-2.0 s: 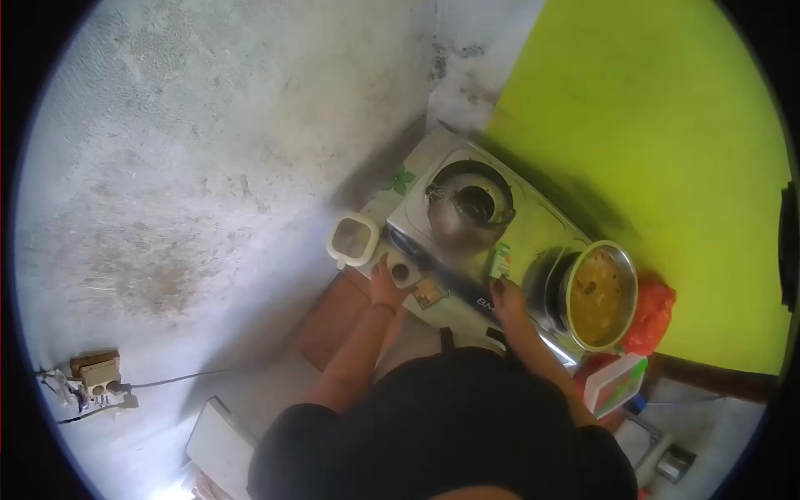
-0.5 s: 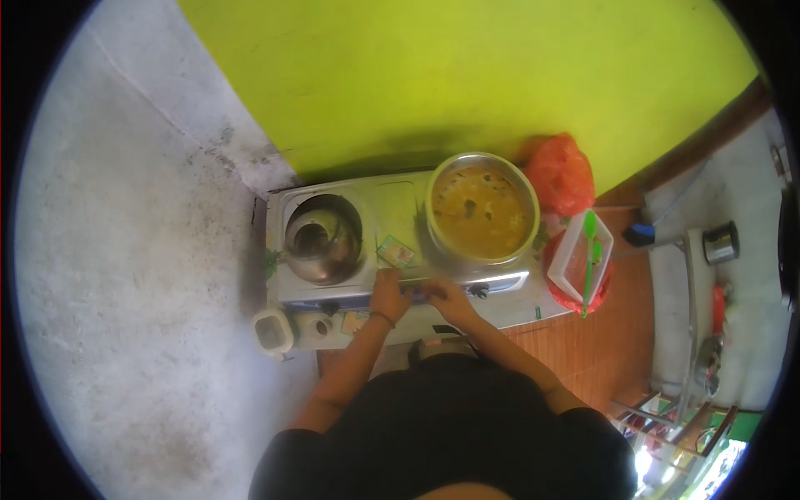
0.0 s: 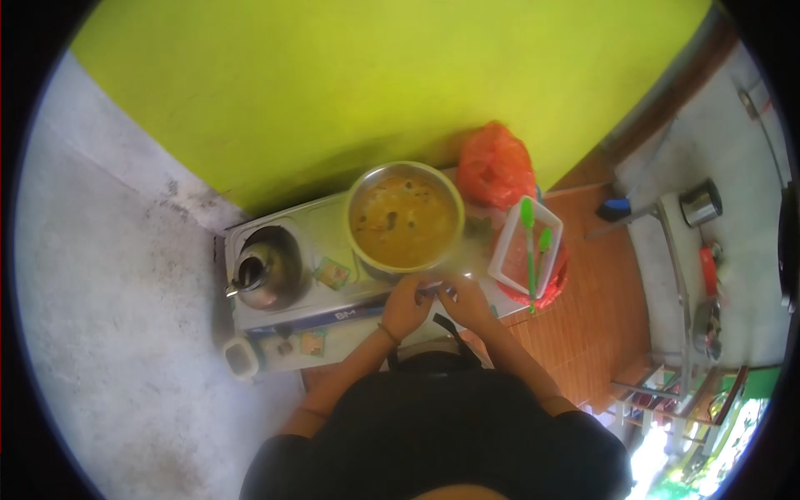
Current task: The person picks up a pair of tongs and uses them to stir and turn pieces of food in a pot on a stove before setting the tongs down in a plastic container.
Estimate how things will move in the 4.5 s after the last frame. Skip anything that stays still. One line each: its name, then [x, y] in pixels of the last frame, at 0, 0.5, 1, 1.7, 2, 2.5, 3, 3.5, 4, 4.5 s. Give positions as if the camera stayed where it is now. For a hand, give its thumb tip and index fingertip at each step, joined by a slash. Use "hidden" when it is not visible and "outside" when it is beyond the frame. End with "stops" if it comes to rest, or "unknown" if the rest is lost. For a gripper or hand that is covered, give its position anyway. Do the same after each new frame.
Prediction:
green-tipped metal tongs: [534, 250] [538, 242] [556, 218] [432, 213] [424, 204] [414, 231] [432, 224] [414, 227] [439, 216] [424, 232]
left hand: [432, 298]/[427, 280] [510, 304]/[506, 285] [492, 290]/[488, 275] [448, 286]/[441, 273] [444, 284]/[437, 272] [446, 284]/[440, 271] [448, 288]/[442, 275] stops
right hand: [441, 291]/[439, 280] [530, 277]/[541, 270] [550, 266]/[554, 262] [454, 240]/[467, 218] [442, 225]/[452, 208] [442, 246]/[447, 229] [463, 239]/[457, 214] [439, 238]/[434, 221] [464, 227]/[465, 227] [453, 245]/[449, 227]

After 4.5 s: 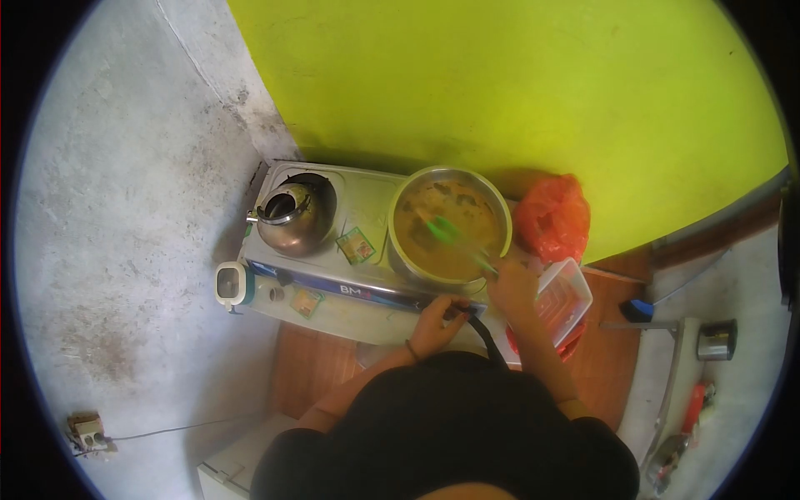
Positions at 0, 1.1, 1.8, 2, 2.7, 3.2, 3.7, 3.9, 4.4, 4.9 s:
green-tipped metal tongs: [465, 247] [454, 244] [487, 255] [485, 256] [473, 254] [448, 243] [491, 246] [489, 248] [491, 241] [488, 207]
right hand: [487, 273]/[492, 254] [476, 269]/[481, 254] [505, 276]/[511, 262] [505, 277]/[510, 264] [488, 272]/[498, 257] [459, 263]/[469, 250] [501, 268]/[516, 254] [495, 271]/[509, 255] [504, 263]/[517, 253] [502, 227]/[506, 224]

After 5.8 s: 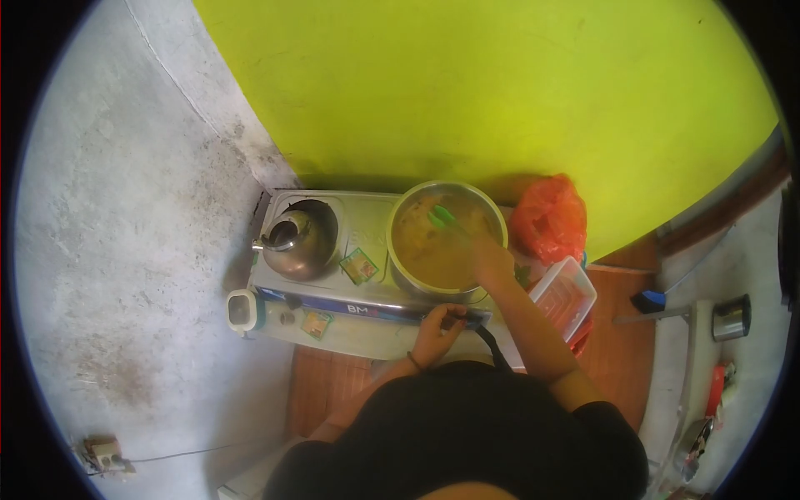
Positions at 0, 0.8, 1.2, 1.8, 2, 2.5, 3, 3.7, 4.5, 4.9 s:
green-tipped metal tongs: [458, 229] [442, 254] [460, 271] [468, 257] [490, 247] [490, 259] [481, 260] [445, 259] [464, 224] [437, 218]
right hand: [474, 252]/[481, 245] [458, 273]/[462, 257] [480, 283]/[483, 263] [487, 279]/[496, 262] [499, 272]/[512, 251] [499, 279]/[516, 262] [493, 280]/[506, 264] [466, 280]/[474, 260] [478, 240]/[490, 227] [456, 228]/[457, 223]

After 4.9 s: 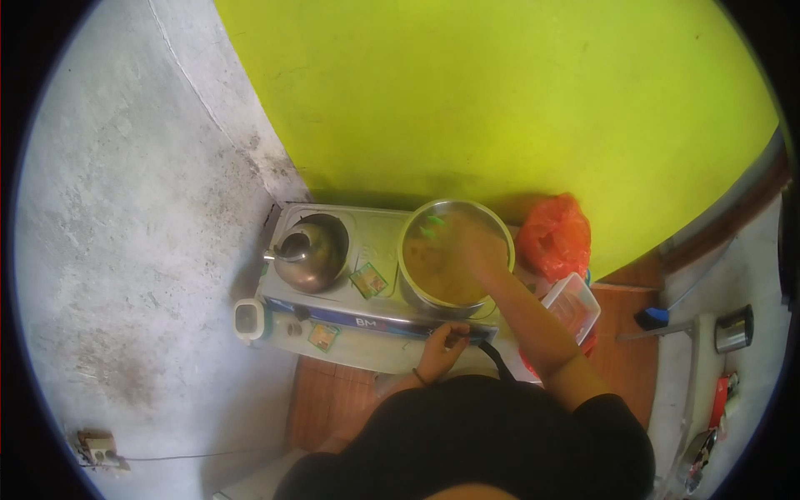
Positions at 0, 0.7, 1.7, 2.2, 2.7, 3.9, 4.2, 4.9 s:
green-tipped metal tongs: [448, 234] [442, 273] [461, 271] [464, 277] [470, 240] [465, 275] [471, 271] [491, 257]
right hand: [466, 244]/[466, 239] [466, 285]/[466, 276] [474, 281]/[484, 269] [483, 292]/[491, 277] [477, 252]/[488, 243] [483, 283]/[491, 268] [482, 277]/[491, 263] [506, 277]/[519, 263]

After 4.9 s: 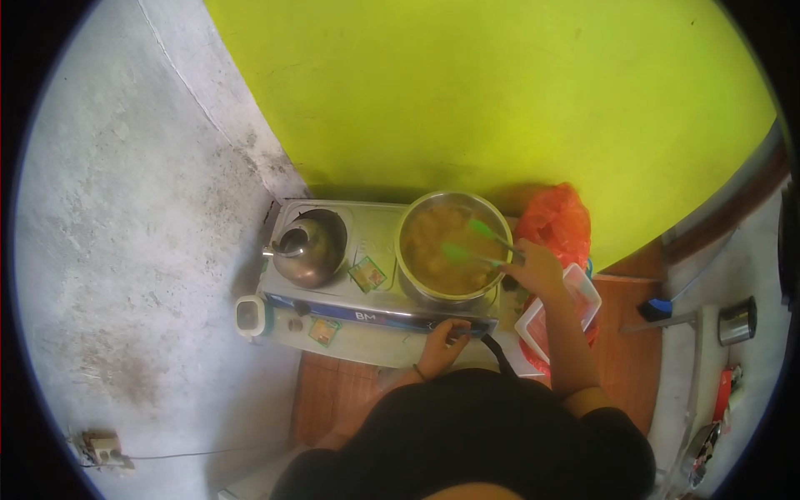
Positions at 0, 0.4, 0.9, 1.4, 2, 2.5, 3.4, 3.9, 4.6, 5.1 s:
green-tipped metal tongs: [488, 247] [488, 250] [485, 252] [478, 252] [453, 231] [475, 251] [443, 245] [444, 256] [471, 272] [467, 268]
right hand: [503, 268]/[516, 253] [493, 262]/[503, 255] [493, 266]/[501, 256] [493, 267]/[504, 254] [464, 245]/[472, 239] [492, 269]/[500, 253] [463, 267]/[467, 249] [462, 274]/[461, 262] [488, 292]/[499, 274] [483, 286]/[493, 272]

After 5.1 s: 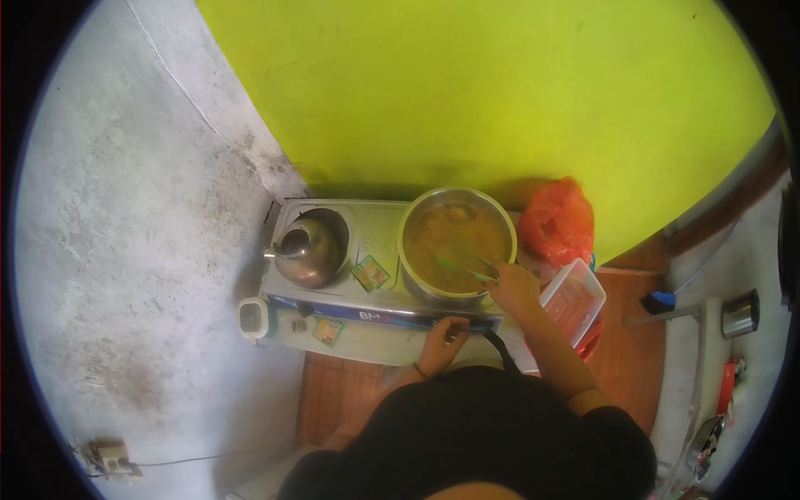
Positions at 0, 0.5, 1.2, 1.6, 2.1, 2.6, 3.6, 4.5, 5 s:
green-tipped metal tongs: [471, 266] [501, 247] [491, 259] [491, 263] [502, 247] [509, 267] [462, 273] [495, 271] [479, 278]
left hand: [467, 335]/[466, 323] [470, 337]/[470, 324] [471, 336]/[470, 324] [472, 337]/[472, 324] [471, 336]/[471, 324] [474, 337]/[473, 325] [481, 345]/[478, 332] [450, 336]/[449, 322] [442, 318]/[443, 305]
right hand: [487, 283]/[498, 270] [511, 270]/[525, 257] [500, 279]/[509, 267] [501, 283]/[511, 271] [513, 268]/[526, 257] [527, 293]/[539, 272] [486, 292]/[492, 274] [509, 298]/[522, 277] [495, 301]/[506, 286]

